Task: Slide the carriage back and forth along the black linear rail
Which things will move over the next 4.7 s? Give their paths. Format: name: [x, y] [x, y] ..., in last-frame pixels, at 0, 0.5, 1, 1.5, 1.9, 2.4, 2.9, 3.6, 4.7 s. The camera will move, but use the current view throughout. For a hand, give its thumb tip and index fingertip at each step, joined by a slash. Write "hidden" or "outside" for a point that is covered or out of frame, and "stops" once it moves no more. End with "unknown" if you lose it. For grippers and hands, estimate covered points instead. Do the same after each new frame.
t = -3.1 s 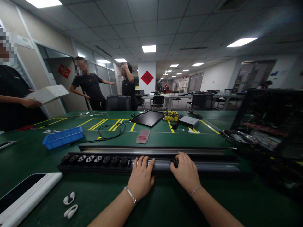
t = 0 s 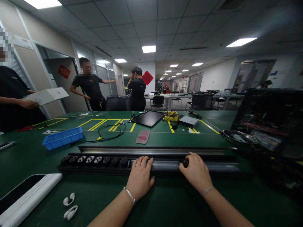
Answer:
black rail carriage: [186, 163] [186, 162] [188, 163] [190, 162] [192, 162] [194, 162] [195, 162] [198, 163] [201, 163]
right hand: [183, 164]/[185, 159] [185, 163]/[186, 159] [186, 163]/[187, 159] [187, 163]/[188, 160] [190, 163]/[189, 159] [190, 163]/[193, 160] [192, 163]/[193, 160] [193, 163]/[195, 160] [195, 163]/[199, 159]

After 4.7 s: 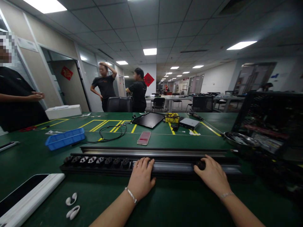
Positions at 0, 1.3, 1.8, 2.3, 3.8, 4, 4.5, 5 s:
black rail carriage: [202, 165] [206, 166] [208, 165] [209, 165] [215, 165] [217, 165] [219, 165] [222, 165]
right hand: [196, 165]/[200, 161] [202, 166]/[203, 162] [203, 165]/[204, 161] [204, 165]/[207, 162] [209, 165]/[214, 162] [212, 165]/[214, 160] [212, 165]/[218, 161] [216, 165]/[219, 161]

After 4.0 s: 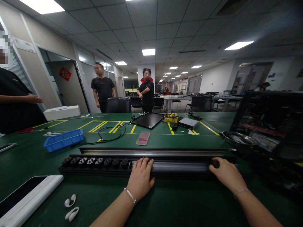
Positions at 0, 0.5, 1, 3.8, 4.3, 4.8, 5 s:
black rail carriage: [215, 164] [218, 164] [221, 164] [234, 165] [239, 165] [243, 165] [243, 166]
right hand: [210, 164]/[212, 160] [211, 164]/[217, 161] [215, 164]/[218, 160] [226, 162]/[232, 161] unknown

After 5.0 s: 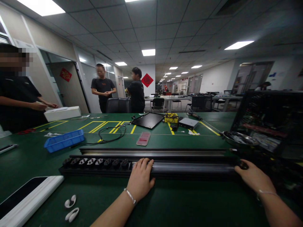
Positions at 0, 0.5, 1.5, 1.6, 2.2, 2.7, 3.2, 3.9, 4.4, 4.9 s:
black rail carriage: [243, 166] [248, 166] [259, 169] [263, 170] hidden hidden hidden hidden hidden hidden
left hand: [152, 178]/[153, 161] [152, 178]/[153, 161] [153, 178]/[154, 161] [153, 178]/[154, 161] [153, 178]/[153, 161] [155, 173]/[153, 161] [148, 166]/[151, 160] [143, 165]/[142, 157] [128, 164]/[127, 159] [121, 166]/[126, 158]
right hand: [235, 164]/[240, 161] [238, 164]/[244, 165] [249, 165]/[258, 167] [252, 165]/[262, 166] unknown

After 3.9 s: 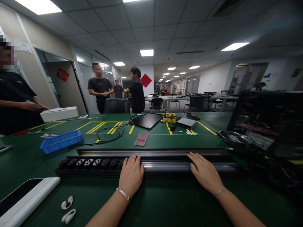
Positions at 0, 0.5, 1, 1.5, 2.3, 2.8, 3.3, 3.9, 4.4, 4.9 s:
black rail carriage: [122, 163] [122, 163] [123, 164] [128, 164] [132, 164] [135, 164] [137, 164] [143, 164] [143, 165] [146, 164]
left hand: [141, 165]/[141, 157] [126, 164]/[125, 159] [119, 166]/[125, 158] [124, 166]/[129, 158] [129, 167]/[133, 159] [133, 167]/[135, 160] [135, 167]/[133, 164] [141, 178]/[137, 174] [144, 174]/[138, 171] [145, 175]/[142, 168]

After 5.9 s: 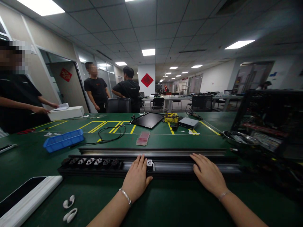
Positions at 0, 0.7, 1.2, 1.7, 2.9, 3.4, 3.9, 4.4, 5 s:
black rail carriage: [150, 165] [154, 164] [162, 165] [163, 165] [166, 165] [168, 165] [175, 163] [182, 163] [188, 164]
left hand: [151, 177]/[148, 160] [151, 180]/[152, 163] [152, 184]/[159, 166] [157, 185]/[161, 166] [151, 181]/[161, 167] stops
right hand: [195, 165]/[190, 156] [195, 165]/[191, 156] [195, 164]/[191, 156] [195, 164]/[191, 156] [164, 166]/[163, 161] [167, 166]/[166, 160] [174, 164]/[174, 159] [179, 164]/[183, 155] [184, 164]/[189, 162]

